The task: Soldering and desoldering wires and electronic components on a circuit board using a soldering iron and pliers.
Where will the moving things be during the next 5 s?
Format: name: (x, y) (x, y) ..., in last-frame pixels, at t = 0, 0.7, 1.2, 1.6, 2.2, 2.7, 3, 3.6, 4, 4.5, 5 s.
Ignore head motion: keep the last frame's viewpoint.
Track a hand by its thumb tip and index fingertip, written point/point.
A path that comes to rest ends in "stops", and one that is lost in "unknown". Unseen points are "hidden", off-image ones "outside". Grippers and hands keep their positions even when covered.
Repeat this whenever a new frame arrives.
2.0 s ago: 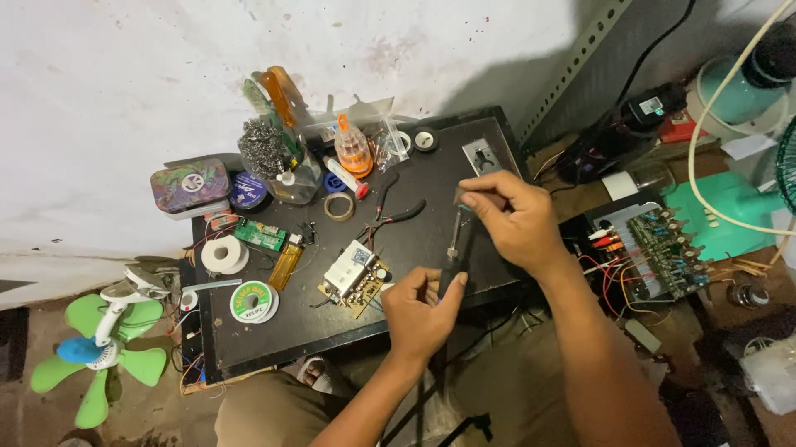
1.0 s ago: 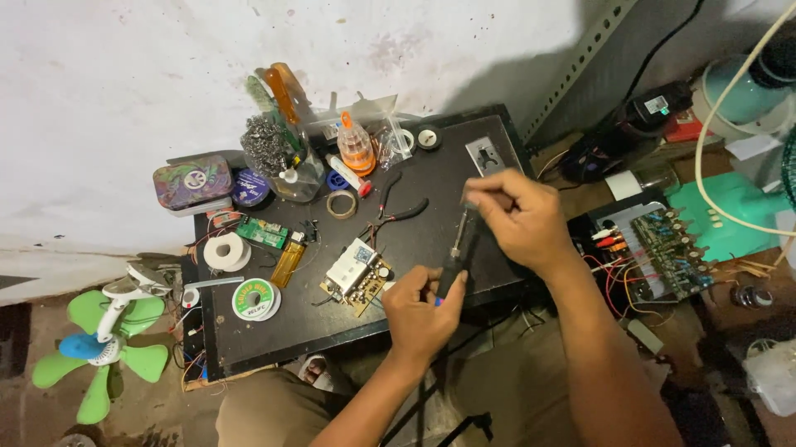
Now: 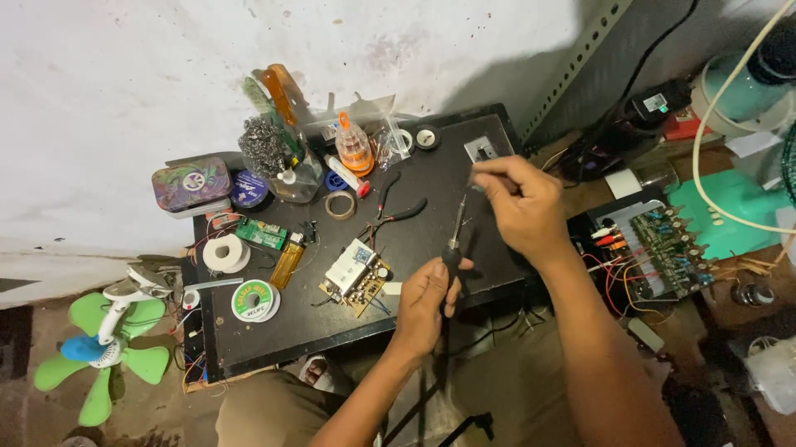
blue-handled soldering iron: (450, 263) (445, 257) (430, 249) (493, 230) (508, 240) (465, 260) (438, 286) (414, 302) (413, 306) (406, 320) (408, 321)
small reddish-brown sandpaper piece: (478, 183) (477, 210) (486, 209) stops
square green and tan circuit board: (356, 277) (356, 277) (356, 277) (356, 277) (365, 261) (371, 269) (375, 270) (380, 260) stops
left hand: (441, 261)/(471, 265) (445, 256)/(465, 251) (434, 258)/(445, 242) (418, 282)/(417, 258) (383, 278)/(382, 265) (343, 261)/(356, 252) (340, 263)/(357, 251) (343, 255)/(359, 243) (344, 252)/(362, 242) (349, 260)/(361, 245) (349, 259)/(362, 246)
right hand: (474, 176)/(470, 169) (476, 202)/(472, 193) (470, 320)/(442, 295) (542, 249)/(508, 232) (524, 247)/(522, 234) (465, 268)/(469, 247) (428, 280)/(437, 275) (404, 307)/(410, 283) (402, 308)/(406, 288) (395, 322)/(402, 301) (398, 323)/(403, 305)

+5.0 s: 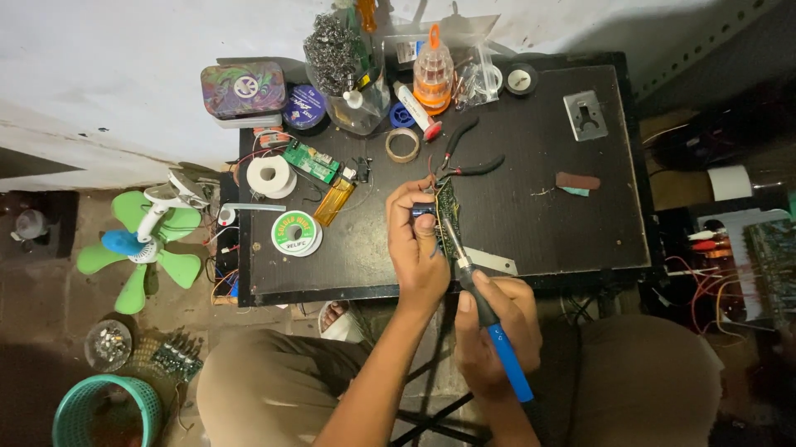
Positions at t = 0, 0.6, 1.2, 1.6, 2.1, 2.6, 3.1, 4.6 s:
blue-handled soldering iron: (479, 299) (477, 298) (475, 298) (474, 297) (480, 299) (476, 296) (476, 296) (526, 249)
square green and tan circuit board: (446, 220) (448, 219) (449, 219) (449, 218) (449, 219) (451, 220) (451, 219) (458, 231)
right hand: (466, 299)/(476, 280) (466, 296)/(475, 276) (463, 298)/(472, 275) (460, 296)/(469, 276) (468, 298)/(476, 277) (466, 293)/(473, 275) (464, 295)/(471, 274) (533, 245)/(519, 227)

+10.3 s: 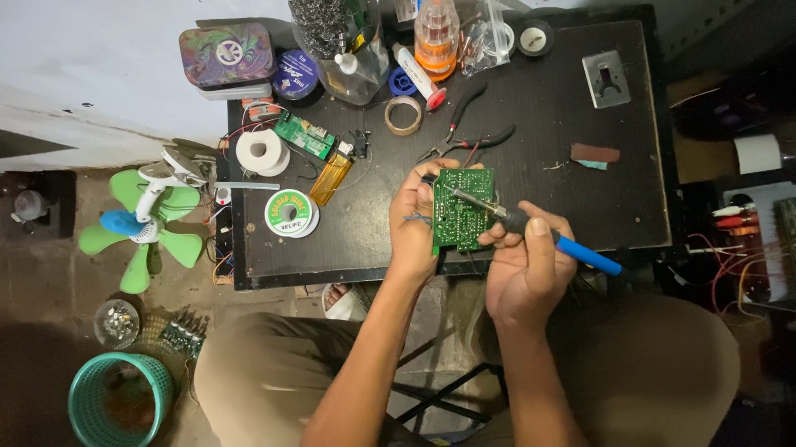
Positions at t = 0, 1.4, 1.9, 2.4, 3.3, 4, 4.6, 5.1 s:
blue-handled soldering iron: (531, 227) (532, 229) (531, 229) (535, 228) (561, 231) (551, 225) (595, 210) (547, 208)
square green and tan circuit board: (463, 210) (463, 210) (463, 209) (463, 208) (456, 215) (458, 219) (433, 202) (440, 190)
left hand: (422, 178)/(448, 177) (421, 178)/(449, 177) (419, 178)/(448, 176) (422, 178)/(450, 175) (447, 195)/(450, 176) (425, 212)/(440, 191) (376, 161)/(408, 148) (385, 143)/(430, 133)
right hand: (536, 224)/(524, 205) (538, 225)/(526, 206) (539, 224)/(527, 205) (544, 223)/(530, 203) (573, 236)/(566, 205) (559, 235)/(559, 197) (617, 213)/(593, 171) (545, 210)/(548, 174)

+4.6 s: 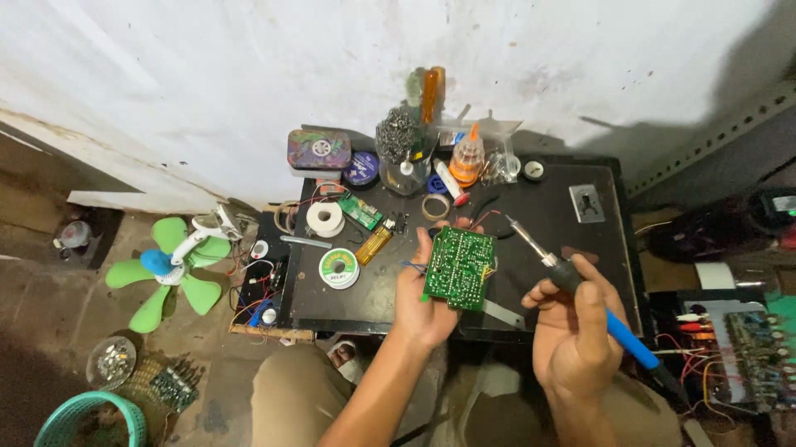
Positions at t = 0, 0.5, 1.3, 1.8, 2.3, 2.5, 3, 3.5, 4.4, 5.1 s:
blue-handled soldering iron: (576, 286) (543, 283) (589, 232) (591, 236) (616, 237) (622, 238) (621, 248) (615, 251) (599, 242) (594, 241)
square green and tan circuit board: (459, 268) (465, 260) (489, 276) (496, 279) (510, 284) (508, 289) stops
left hand: (421, 233)/(446, 227) (430, 221)/(462, 219) (467, 224)/(498, 233) (479, 225)/(507, 236) (496, 243)/(519, 238) (491, 246)/(512, 245) (487, 248)/(507, 254) (491, 247)/(511, 256) (488, 241)/(511, 252) (480, 247)/(504, 259)
right hand: (590, 287)/(574, 259) (541, 282)/(543, 259) (605, 221)/(571, 228) (619, 217)/(573, 233) (653, 229)/(604, 228) (658, 230)/(612, 228) (657, 233)/(608, 247) (646, 231)/(603, 252) (628, 219)/(589, 243) (620, 215)/(585, 237)

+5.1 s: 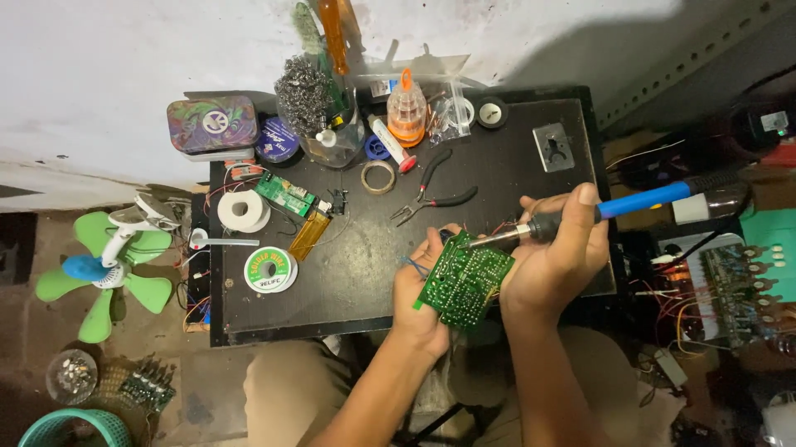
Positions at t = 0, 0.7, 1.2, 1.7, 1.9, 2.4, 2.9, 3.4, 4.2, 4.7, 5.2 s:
blue-handled soldering iron: (560, 222) (560, 223) (561, 223) (558, 221) (556, 220) (557, 219) (558, 220) (556, 286) (482, 332) (479, 338) (470, 333)
square green and tan circuit board: (464, 278) (466, 279) (466, 279) (467, 279) (467, 278) (467, 281) (468, 283) (450, 267) (448, 263) (438, 263) (439, 262)
left hand: (430, 229)/(460, 238) (430, 228)/(459, 238) (430, 228)/(461, 237) (430, 229)/(460, 239) (431, 230)/(460, 240) (431, 229)/(461, 238) (432, 228)/(462, 237) (417, 227)/(441, 235) (415, 222)/(442, 222) (405, 223)/(432, 223) (405, 223)/(432, 220)
right hand: (591, 188)/(549, 217) (592, 189)/(551, 217) (595, 190)/(552, 218) (590, 187)/(548, 215) (588, 185)/(546, 213) (587, 186)/(548, 210) (591, 189)/(550, 214) (573, 263)/(545, 297) (463, 329)/(476, 303) (465, 336)/(477, 314) (455, 334)/(467, 309)

